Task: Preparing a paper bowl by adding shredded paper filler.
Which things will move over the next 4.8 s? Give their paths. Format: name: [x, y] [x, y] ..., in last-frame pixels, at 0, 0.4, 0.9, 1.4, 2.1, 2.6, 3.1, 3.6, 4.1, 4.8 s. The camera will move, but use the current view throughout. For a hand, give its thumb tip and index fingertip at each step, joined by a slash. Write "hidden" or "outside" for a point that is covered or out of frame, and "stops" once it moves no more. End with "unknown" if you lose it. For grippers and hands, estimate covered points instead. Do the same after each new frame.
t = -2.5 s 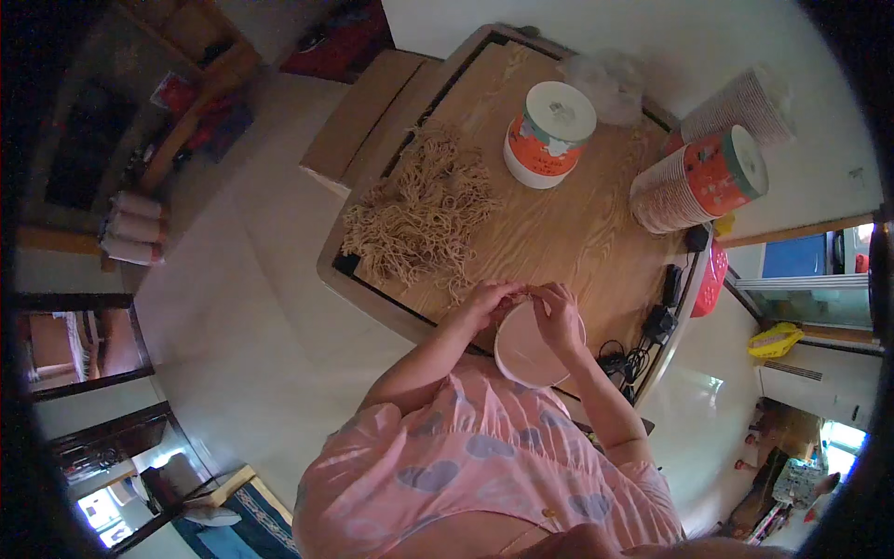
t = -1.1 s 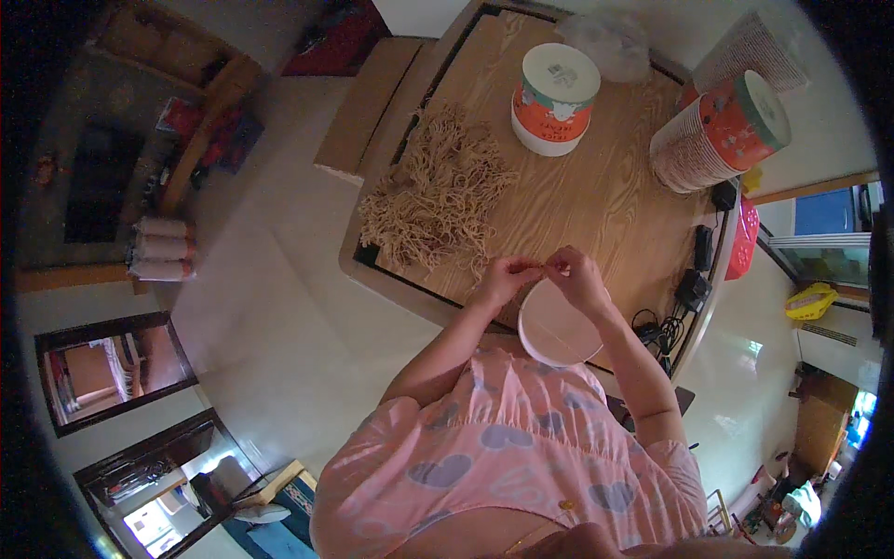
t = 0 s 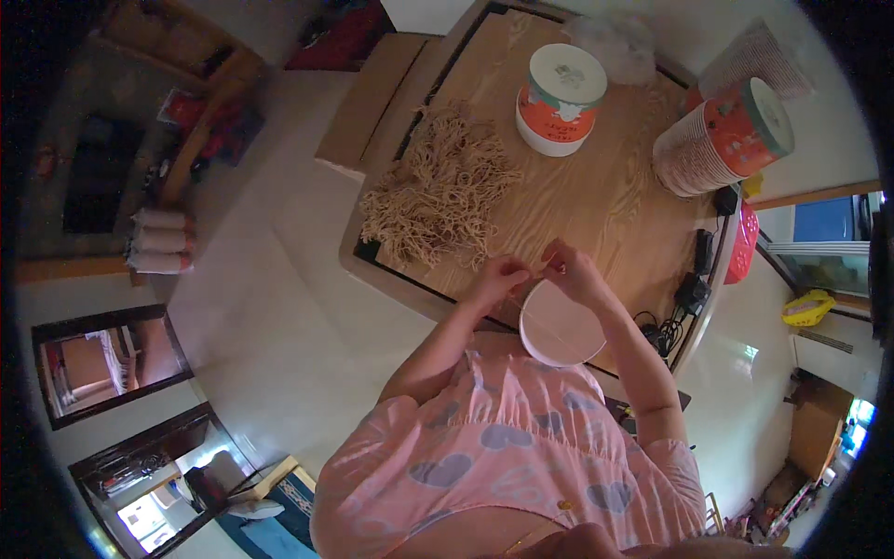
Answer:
left hand: [527, 275]/[529, 274] [543, 273]/[543, 266] [540, 271]/[540, 263] [539, 270]/[533, 257] [542, 272]/[535, 265] [540, 267]/[538, 261] [539, 263]/[537, 259] [541, 269]/[540, 265] [541, 265]/[539, 264] [541, 262]/[540, 249]
right hand: [546, 270]/[549, 259] [548, 271]/[551, 260] [561, 264]/[559, 261] [553, 271]/[555, 267] [553, 270]/[555, 266] [557, 265]/[558, 260] [556, 267]/[555, 263] [557, 263]/[558, 262] [562, 256]/[564, 255] [554, 268]/[555, 266]

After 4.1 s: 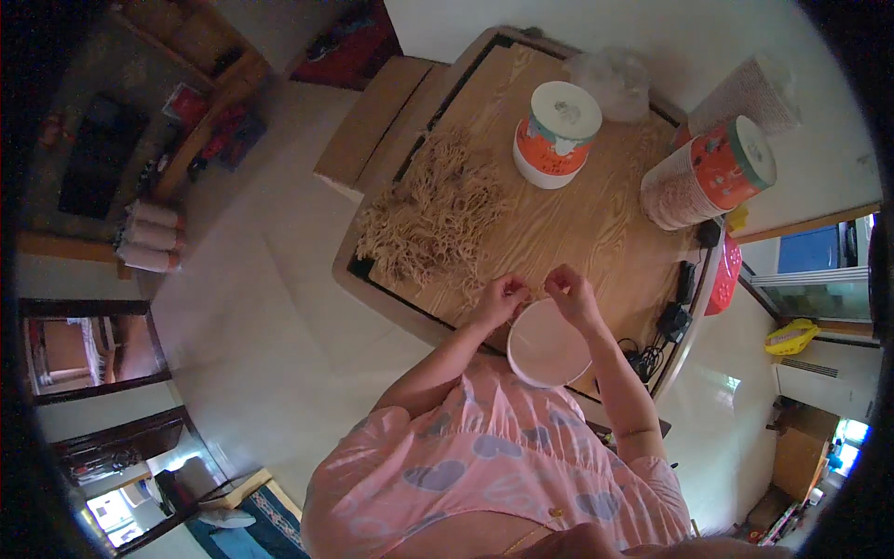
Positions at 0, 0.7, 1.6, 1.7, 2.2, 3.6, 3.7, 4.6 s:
short brown twine piece: [536, 295] [531, 293] [531, 292] [533, 291] [552, 280] [550, 263] [553, 260] [554, 278]
left hand: [527, 290]/[526, 290] [528, 288]/[527, 276] [517, 281]/[515, 268] [520, 282]/[519, 270] [545, 292]/[541, 297] [545, 265]/[549, 270] [547, 262]/[552, 267] [539, 278]/[540, 282]
right hand: [548, 283]/[550, 281] [540, 294]/[541, 292] [545, 288]/[547, 279] [546, 286]/[548, 277] [567, 258]/[575, 243] [558, 255]/[557, 253] [561, 255]/[559, 254] [583, 262]/[582, 255]

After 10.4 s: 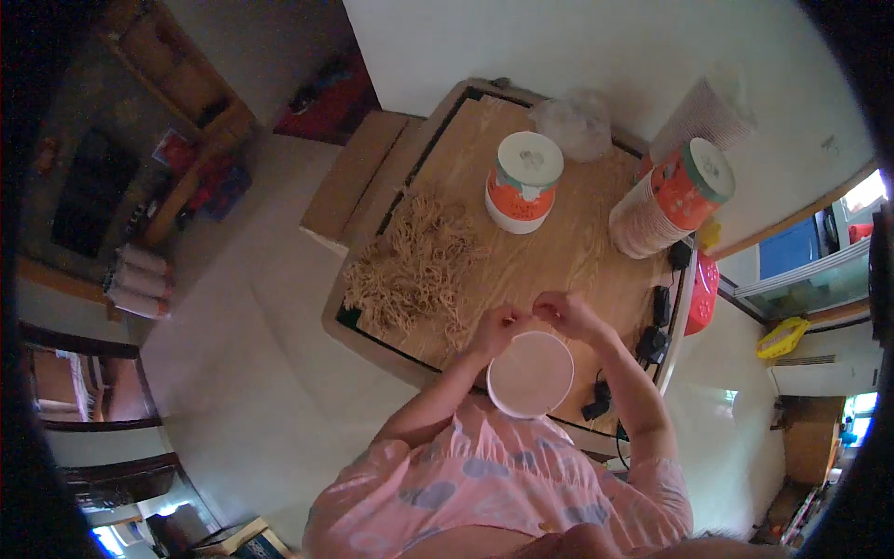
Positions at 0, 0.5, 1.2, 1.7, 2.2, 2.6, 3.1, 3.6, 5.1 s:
short brown twine piece: [532, 316] [513, 325] [522, 333] [514, 328] [514, 331] [520, 330] [516, 332] [517, 331] [493, 355]
left hand: [526, 321]/[524, 321] [501, 336]/[500, 332] [518, 339]/[516, 338] [509, 325]/[511, 331] [509, 328]/[513, 329] [508, 329]/[513, 328] [512, 330]/[513, 329] [509, 328]/[510, 325] [500, 329]/[502, 331]
right hand: [541, 316]/[538, 311] [525, 314]/[526, 310] [529, 329]/[528, 329] [525, 329]/[526, 326] [525, 335]/[527, 332] [529, 333]/[526, 327] [523, 332]/[525, 330] [525, 330]/[526, 328] [588, 325]/[582, 308]

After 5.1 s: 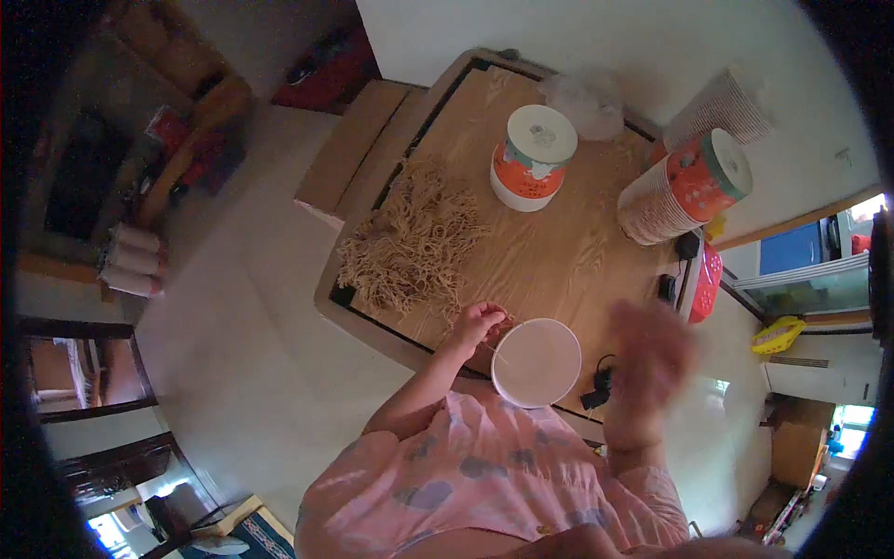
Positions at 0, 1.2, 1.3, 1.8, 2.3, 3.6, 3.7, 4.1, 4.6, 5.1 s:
short brown twine piece: [497, 340] [525, 318] [520, 317] [518, 319] [517, 319] [519, 323] [519, 321] [523, 318] [516, 316] [514, 323]
right hand: [615, 328]/[608, 307] [526, 318]/[530, 312] [526, 318]/[529, 312] [523, 323]/[530, 320] stops

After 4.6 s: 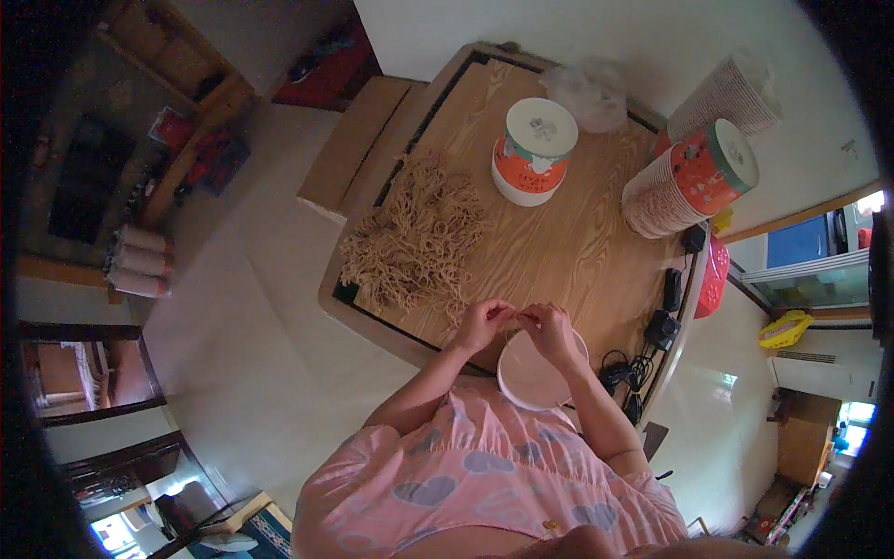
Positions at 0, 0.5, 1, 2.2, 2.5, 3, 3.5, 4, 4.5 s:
short brown twine piece: [514, 313] [513, 320] [515, 316] [526, 311] [525, 314] [526, 313] [525, 308] [523, 309] [532, 314]
left hand: [509, 312]/[511, 310] [504, 310]/[506, 310] [507, 310]/[510, 308] [520, 310]/[521, 308] [513, 305]/[516, 304] [518, 309]/[520, 305] [519, 301]/[516, 290] [511, 312]/[511, 301] [523, 315]/[524, 315]
right hand: [522, 320]/[523, 317] [522, 319]/[527, 317] [522, 318]/[525, 315] [528, 307]/[530, 303] [528, 307]/[528, 306] [528, 307]/[530, 309] [529, 308]/[530, 306] [531, 316]/[533, 316] [538, 312]/[538, 318]

